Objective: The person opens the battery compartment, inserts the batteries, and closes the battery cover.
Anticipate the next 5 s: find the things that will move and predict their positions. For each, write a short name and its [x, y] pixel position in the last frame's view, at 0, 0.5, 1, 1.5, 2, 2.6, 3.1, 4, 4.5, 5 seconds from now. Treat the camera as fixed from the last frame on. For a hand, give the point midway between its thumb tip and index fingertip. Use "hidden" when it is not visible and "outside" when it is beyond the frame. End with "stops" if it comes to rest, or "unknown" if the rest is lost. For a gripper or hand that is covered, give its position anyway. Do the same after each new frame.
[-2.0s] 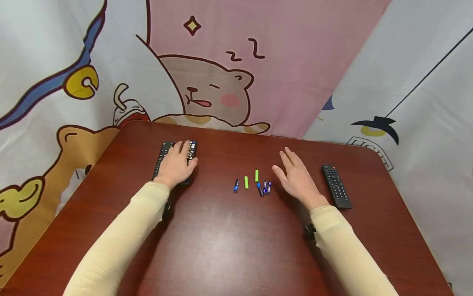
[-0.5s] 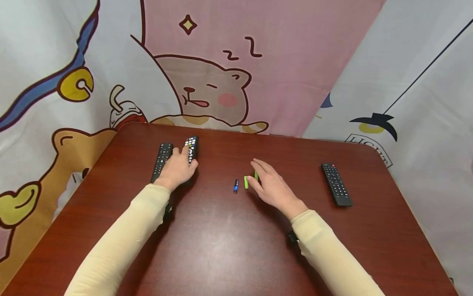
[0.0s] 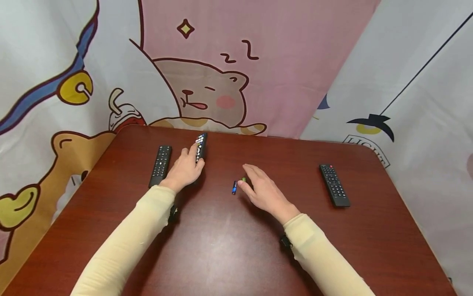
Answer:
black remote with white buttons: [200, 151] [208, 149] [214, 157] [222, 157] [226, 156] [232, 156] stops
black battery cover: hidden hidden hidden [222, 174] [224, 172] [229, 177] [230, 177] [231, 176] [235, 174] [247, 175]
left hand: [204, 150] [212, 147] [217, 147] [224, 149] [228, 146] [234, 146] stops
right hand: [246, 174] [240, 175] [235, 174] [232, 170] [231, 169] [235, 167] [236, 168] [238, 167] [244, 165] [252, 165]

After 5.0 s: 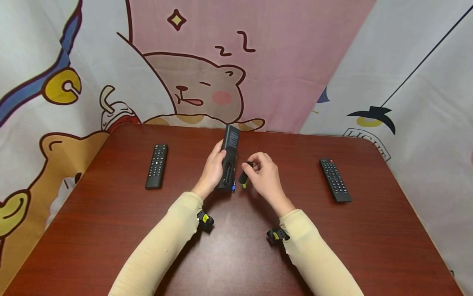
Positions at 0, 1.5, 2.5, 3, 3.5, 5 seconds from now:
black battery cover: [245, 173] [270, 176] [278, 184] [280, 185] [282, 187] hidden
left hand: [232, 143] [226, 142] [225, 141] stops
right hand: [251, 163] [274, 167] [284, 173] [287, 175] [288, 177] [273, 185]

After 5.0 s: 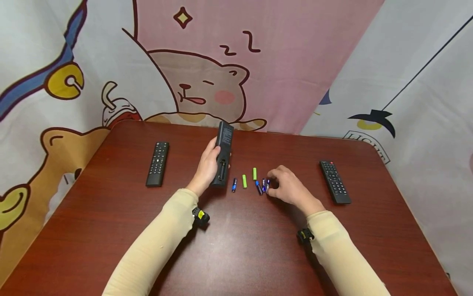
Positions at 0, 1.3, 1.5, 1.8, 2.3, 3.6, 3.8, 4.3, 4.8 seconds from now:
black remote with white buttons: [223, 154] [226, 155] [226, 155] [230, 154] [229, 154] [233, 155] stops
purple and white battery: [268, 186] [268, 186] [268, 185] [271, 185] [270, 180] [261, 175] [260, 174] [254, 173] [250, 171]
left hand: [225, 140] [227, 141] [227, 141] [231, 140] [230, 141] [236, 141] [236, 141] [233, 142] [236, 143]
right hand: [274, 185] [272, 186] [272, 186] [276, 186] [274, 180] [266, 176] [264, 176] [257, 175] [254, 173]

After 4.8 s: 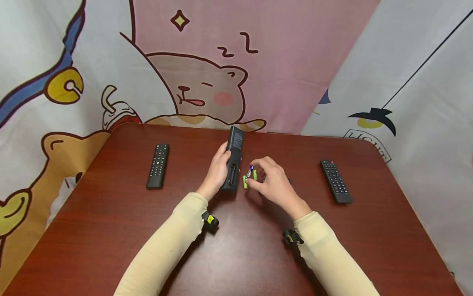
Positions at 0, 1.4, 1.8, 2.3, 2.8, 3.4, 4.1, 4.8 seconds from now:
purple and white battery: [250, 172] [238, 174] [238, 174] [236, 174] [234, 174] stops
right hand: [254, 174] [243, 175] [242, 175] [241, 173] [240, 173] [238, 172] [240, 171] [249, 171]

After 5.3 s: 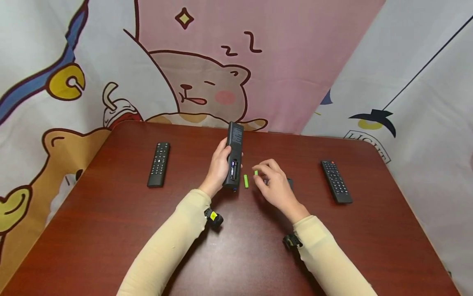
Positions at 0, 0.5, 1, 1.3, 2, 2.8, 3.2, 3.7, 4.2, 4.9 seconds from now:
purple and white battery: hidden hidden [265, 184] [265, 184] [266, 186] [268, 183] [265, 179] [258, 176] [252, 176] [244, 177]
right hand: [258, 173] [261, 176] [267, 182] [269, 184] [270, 187] [271, 184] [270, 179] [262, 178] [255, 178] [248, 179]

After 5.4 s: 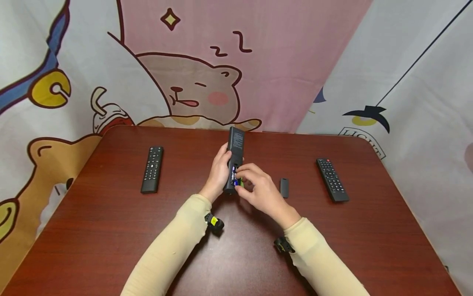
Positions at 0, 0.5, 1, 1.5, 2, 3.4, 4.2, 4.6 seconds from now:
black remote with white buttons: [235, 160] [236, 159] [237, 160] [237, 160] [236, 159] [234, 159] [226, 159] [221, 160]
purple and white battery: [234, 173] [233, 174] [235, 174] [235, 174] [234, 173] [233, 173] [223, 175] [220, 175]
purple and white battery: [236, 179] [236, 178] [238, 178] [238, 177] [237, 175] [236, 175] [226, 176] [223, 176]
left hand: [237, 145] [237, 145] [239, 145] [239, 145] [238, 145] [237, 144] [228, 146] [224, 146]
right hand: [241, 183] [242, 181] [244, 180] [245, 181] [244, 180] [244, 181] [250, 180] [257, 180]

